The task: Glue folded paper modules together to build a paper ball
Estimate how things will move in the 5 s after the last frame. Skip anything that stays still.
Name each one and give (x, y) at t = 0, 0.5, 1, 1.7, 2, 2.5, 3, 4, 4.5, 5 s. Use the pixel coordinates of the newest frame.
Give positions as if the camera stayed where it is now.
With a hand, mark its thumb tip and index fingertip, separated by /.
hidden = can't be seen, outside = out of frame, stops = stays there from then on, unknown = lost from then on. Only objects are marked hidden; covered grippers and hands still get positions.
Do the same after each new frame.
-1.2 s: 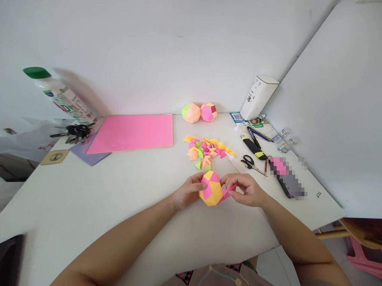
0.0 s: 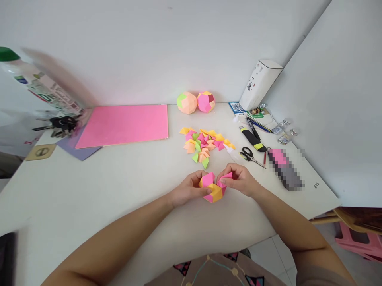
pink and yellow paper ball: (213, 188) (213, 187) (213, 189) (210, 195) (208, 193) (209, 194) (210, 196) (211, 198) stops
left hand: (211, 190)/(207, 185) (212, 189)/(209, 184) (211, 191)/(212, 187) (212, 194)/(211, 196) (211, 191)/(208, 192) (211, 191)/(207, 192) (212, 192)/(213, 193) stops
right hand: (221, 182)/(226, 179) (223, 185)/(226, 181) (221, 185)/(224, 181) (216, 192)/(220, 187) (218, 196)/(216, 183) (217, 196)/(218, 185) (217, 192)/(215, 184) (218, 197)/(218, 186) stops

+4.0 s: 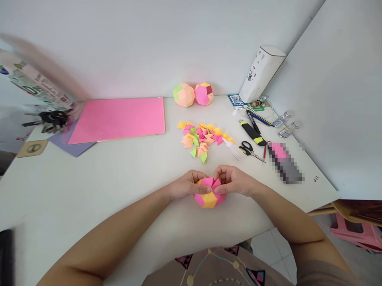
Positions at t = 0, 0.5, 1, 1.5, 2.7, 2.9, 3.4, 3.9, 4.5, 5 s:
left hand: (212, 191)/(212, 191) (210, 191)/(210, 191) (209, 192)/(211, 191) (211, 192)/(211, 191) (209, 178)/(207, 182) (209, 178)/(208, 181) (210, 179)/(208, 182) (211, 178)/(208, 183) (211, 175)/(204, 185) (211, 177)/(206, 186)
right hand: (216, 192)/(217, 181) (215, 192)/(216, 181) (214, 193)/(216, 182) (213, 195)/(217, 181) (219, 169)/(219, 170) (215, 181)/(214, 172) (212, 188)/(212, 178) (210, 189)/(212, 178) (210, 187)/(210, 178) (211, 193)/(210, 178)

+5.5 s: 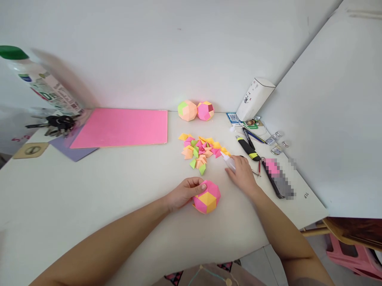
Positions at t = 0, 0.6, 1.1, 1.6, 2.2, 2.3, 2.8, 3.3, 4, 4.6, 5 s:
pink and yellow paper ball: (207, 197) (206, 193) (207, 194) (207, 194) (207, 199) (205, 200) (205, 202) (205, 203) stops
small translucent glue bottle: (231, 164) (231, 167) (230, 173) (231, 170) (239, 174) (240, 173) (236, 179) (237, 186) (239, 184) stops
right hand: (229, 167)/(229, 157) (228, 173)/(228, 164) (229, 179)/(225, 171) (230, 176)/(228, 167) (240, 183)/(236, 167) (242, 182)/(237, 168) (234, 186)/(233, 175) (230, 196)/(232, 180) (228, 194)/(231, 183) (226, 196)/(228, 182) (227, 191)/(227, 178)

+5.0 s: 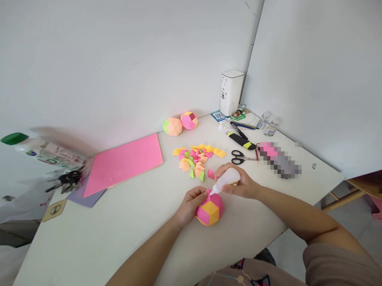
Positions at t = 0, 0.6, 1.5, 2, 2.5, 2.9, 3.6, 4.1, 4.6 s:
right hand: (221, 189)/(219, 178) (222, 188)/(220, 176) (221, 194)/(218, 182) (221, 190)/(219, 178) (222, 194)/(219, 182) (222, 193)/(220, 181) (221, 194)/(219, 181) (221, 195)/(219, 182) (222, 197)/(219, 184)

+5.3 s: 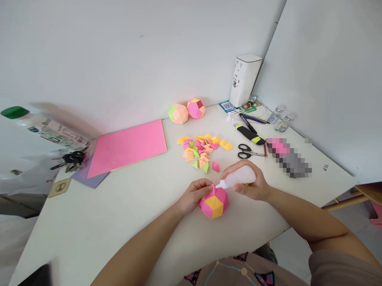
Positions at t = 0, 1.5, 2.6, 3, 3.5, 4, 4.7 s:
small translucent glue bottle: (239, 177) (235, 174) (235, 174) (235, 172) (230, 168) (226, 168) (225, 171)
right hand: (233, 191)/(230, 174) (230, 184)/(229, 171) (232, 179)/(232, 171) (232, 178)/(230, 169) (230, 163)/(226, 163) (229, 158)/(224, 163) (226, 158)/(222, 171)

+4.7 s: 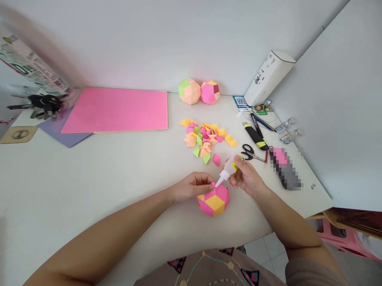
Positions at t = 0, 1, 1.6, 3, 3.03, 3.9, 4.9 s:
pink and yellow paper ball: (213, 199) (207, 200) (207, 198) (203, 194) (203, 194) (211, 193) (215, 193)
small translucent glue bottle: (230, 168) (237, 172) (239, 180) (225, 188) (225, 188) (248, 186) (245, 163)
left hand: (214, 187)/(214, 190) (210, 183)/(209, 184) (208, 180)/(208, 181) (208, 177)/(207, 179) (208, 177)/(207, 179) (209, 178)/(209, 178) (211, 181)/(208, 184)
right hand: (235, 156)/(226, 168) (240, 182)/(242, 167) (240, 188)/(248, 190) (230, 202)/(236, 212) (230, 201)/(236, 212) (248, 198)/(256, 192) (251, 161)/(244, 154)

